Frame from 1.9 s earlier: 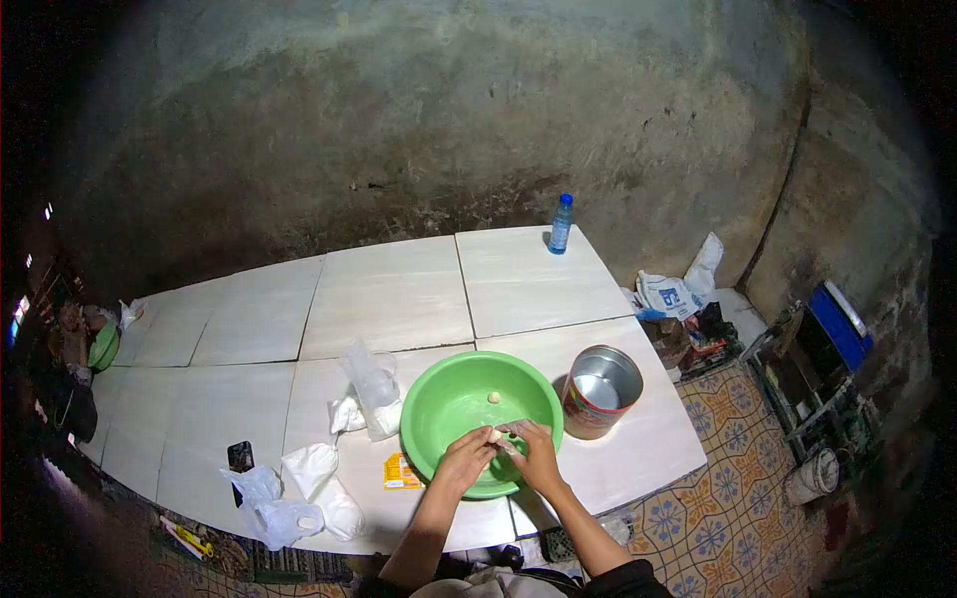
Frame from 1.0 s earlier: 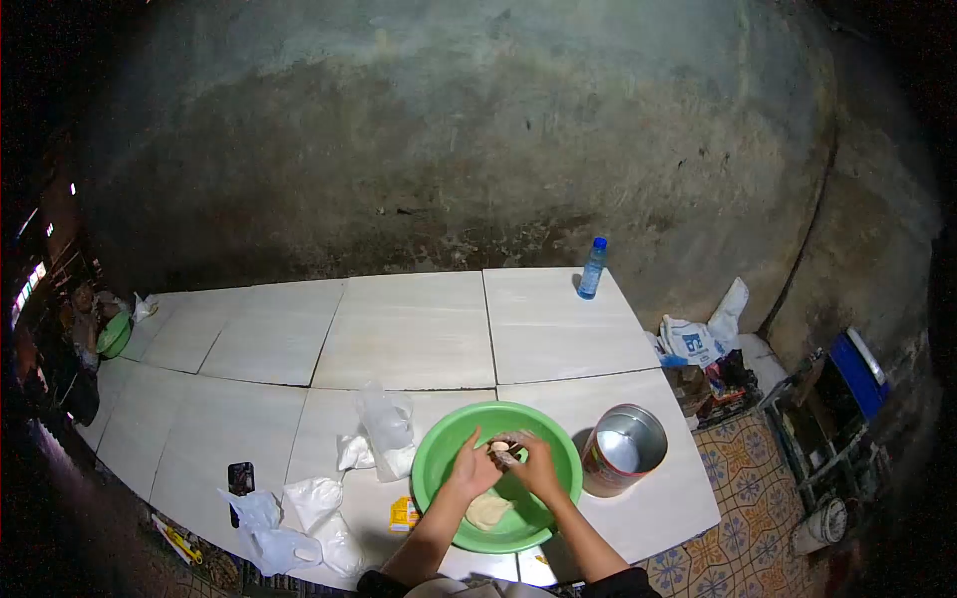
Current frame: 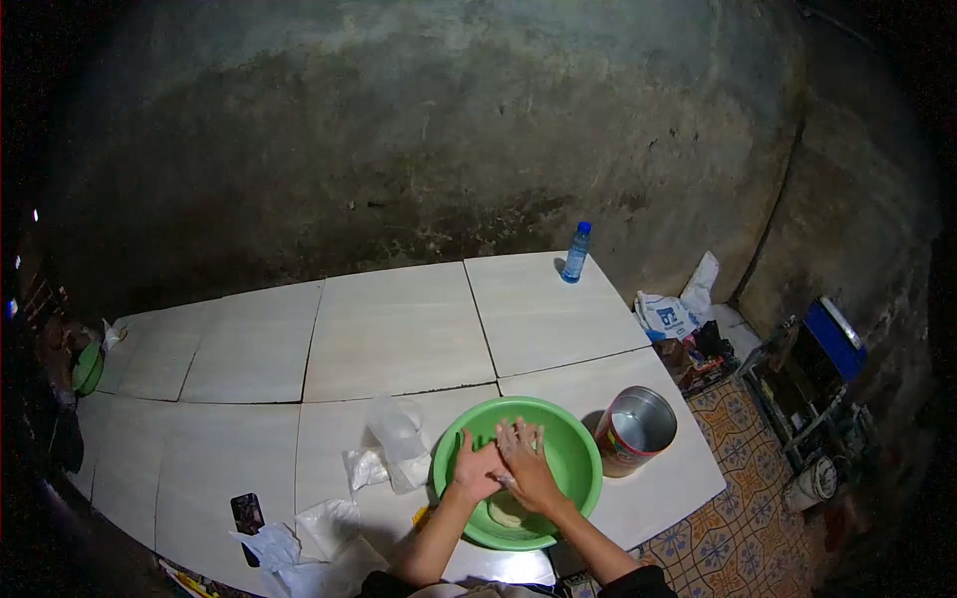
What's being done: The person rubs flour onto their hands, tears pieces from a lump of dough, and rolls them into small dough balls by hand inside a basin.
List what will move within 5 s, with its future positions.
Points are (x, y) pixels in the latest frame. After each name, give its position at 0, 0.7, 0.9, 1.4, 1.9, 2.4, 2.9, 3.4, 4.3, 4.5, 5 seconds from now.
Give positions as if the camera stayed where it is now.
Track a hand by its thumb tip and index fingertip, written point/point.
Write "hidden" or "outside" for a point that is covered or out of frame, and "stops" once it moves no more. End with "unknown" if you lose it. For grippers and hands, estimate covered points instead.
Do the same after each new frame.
right hand: (490, 468)/(499, 424) (488, 456)/(491, 420) (486, 455)/(489, 419) (485, 455)/(487, 420) (501, 445)/(495, 431) (488, 458)/(498, 415) (481, 474)/(491, 430) (492, 487)/(495, 440) (514, 450)/(519, 412) (514, 462)/(519, 422) (519, 492)/(512, 450)

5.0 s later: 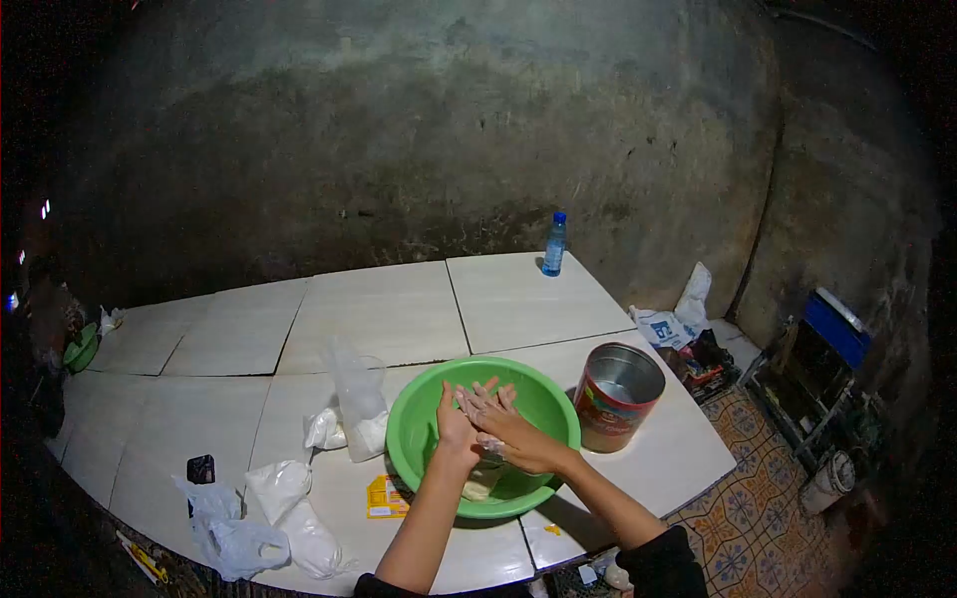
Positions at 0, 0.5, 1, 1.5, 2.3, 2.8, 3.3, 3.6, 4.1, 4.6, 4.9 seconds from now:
small dough ball: hidden hidden (467, 478) (512, 429) (519, 457) (510, 446) (501, 437) (496, 437) (490, 436) stops
large lump of dough: (480, 483) (480, 483) (480, 483) (480, 483) (480, 483) (480, 483) (480, 483) (480, 483) (480, 483) (486, 520) (490, 521)
left hand: (441, 375)/(493, 377) (452, 390)/(499, 402) (473, 451)/(493, 459) (500, 411)/(527, 407) (478, 423)/(546, 444) (489, 429)/(541, 450) (489, 404)/(507, 417) (497, 427)/(502, 435) (476, 446)/(477, 444) (492, 523)/(487, 497) (494, 539)/(496, 509)
right hand: (475, 436)/(468, 388) (483, 442)/(477, 397) (529, 499)/(506, 475) (509, 451)/(524, 413) (519, 485)/(529, 429) (509, 472)/(512, 422) (511, 446)/(508, 428) (506, 436)/(504, 428) (493, 434)/(490, 426) (523, 519)/(513, 505) (515, 510)/(512, 502)

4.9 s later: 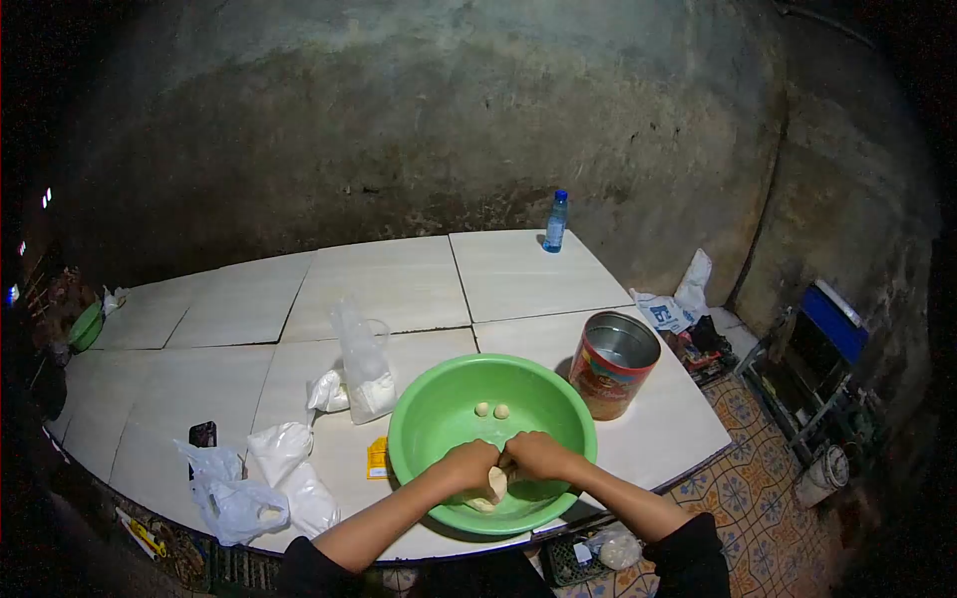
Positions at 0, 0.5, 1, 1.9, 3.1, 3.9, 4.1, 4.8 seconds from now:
large lump of dough: (487, 487) (479, 462) (478, 459) stops
left hand: (491, 499)/(494, 470) (474, 469)/(484, 440) (504, 442)/(484, 439) (493, 436)/(487, 406) (484, 440)/(478, 421) (487, 437)/(481, 417) (484, 442)/(484, 417) (489, 436)/(487, 413)
right hand: (512, 470)/(510, 463) (514, 429)/(508, 422) (510, 413)/(501, 413) (499, 405)/(502, 400) (488, 410)/(490, 409) stops

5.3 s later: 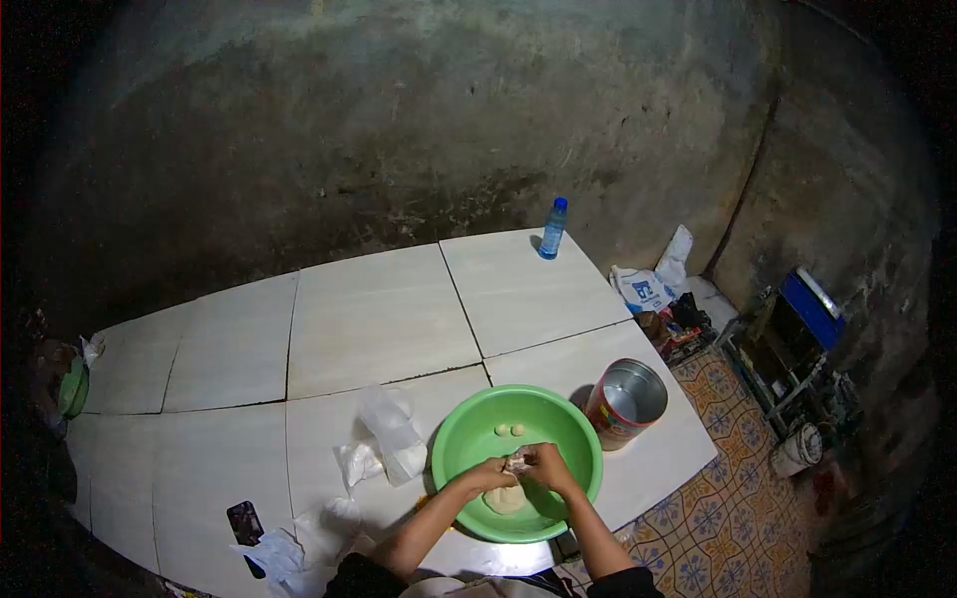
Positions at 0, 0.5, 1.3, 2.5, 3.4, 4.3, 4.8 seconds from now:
left hand: (522, 482)/(524, 470) (515, 487)/(512, 477) (503, 485)/(489, 452) (516, 490)/(497, 480) (519, 486)/(509, 476) (517, 486)/(506, 475) (515, 479)/(503, 468)

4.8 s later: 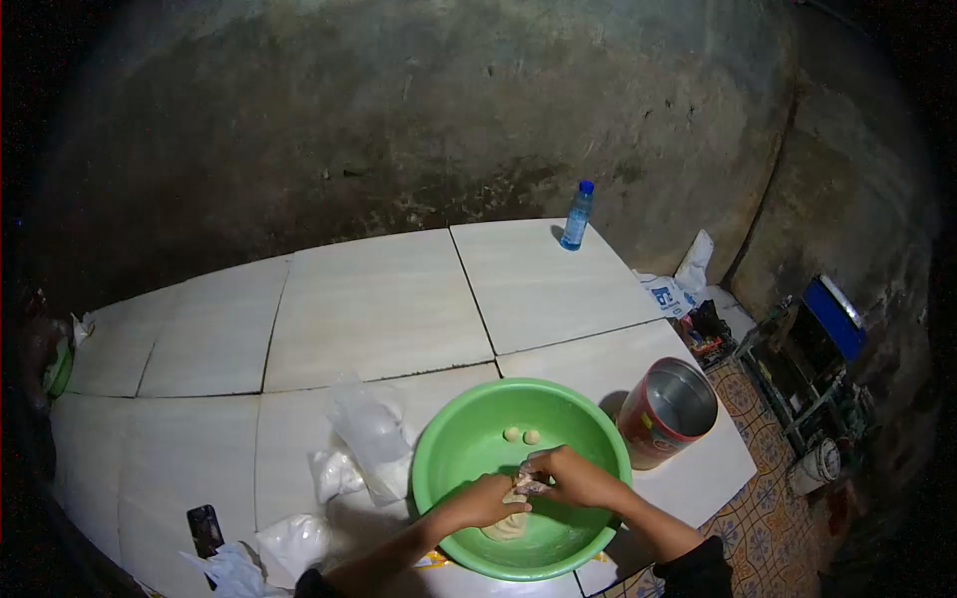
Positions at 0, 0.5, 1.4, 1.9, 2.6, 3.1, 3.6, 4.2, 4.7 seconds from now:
large lump of dough: (504, 520) (504, 515) (510, 510) (511, 512) (521, 500) stops
small torn piece of dough: hidden (534, 472) (565, 437) (549, 462) (533, 470) (530, 445) (541, 480) (536, 427) (544, 414)
left hand: (532, 506)/(516, 491) (528, 501)/(510, 489) (534, 499)/(525, 479) (536, 482)/(532, 470) (542, 465)/(542, 458) (540, 438)/(535, 435) (536, 481)/(537, 471) (540, 451)/(542, 433) (528, 409)/(538, 410)
right hand: (533, 484)/(524, 475) (536, 477)/(531, 465) (564, 443)/(559, 428) (552, 467)/(544, 445) (526, 487)/(519, 472) (547, 489)/(550, 483) (558, 470)/(549, 469) (543, 431)/(533, 402) (550, 413)/(555, 392)

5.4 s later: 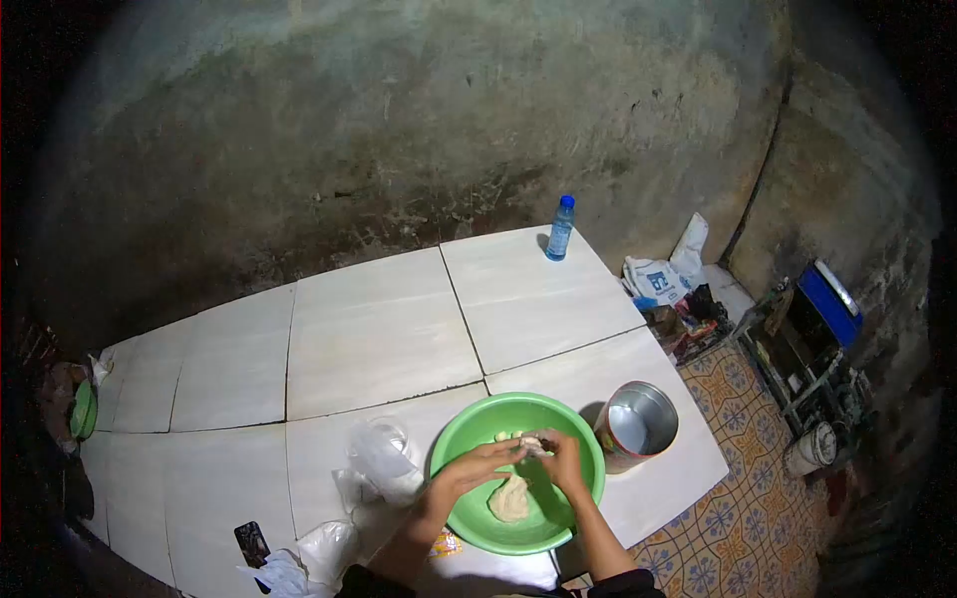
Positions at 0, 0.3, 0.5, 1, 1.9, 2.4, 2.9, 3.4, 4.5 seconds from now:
small torn piece of dough: (529, 444) (522, 448) (518, 454) (512, 449) (516, 444) (514, 442) (513, 439) (519, 447) (512, 456)
left hand: (519, 450)/(523, 439) (507, 440)/(510, 437) (508, 445)/(519, 445) (503, 442)/(505, 437) (522, 443)/(519, 438) (513, 444)/(508, 432) (507, 433)/(517, 432) (503, 436)/(522, 442) (506, 446)/(510, 443)

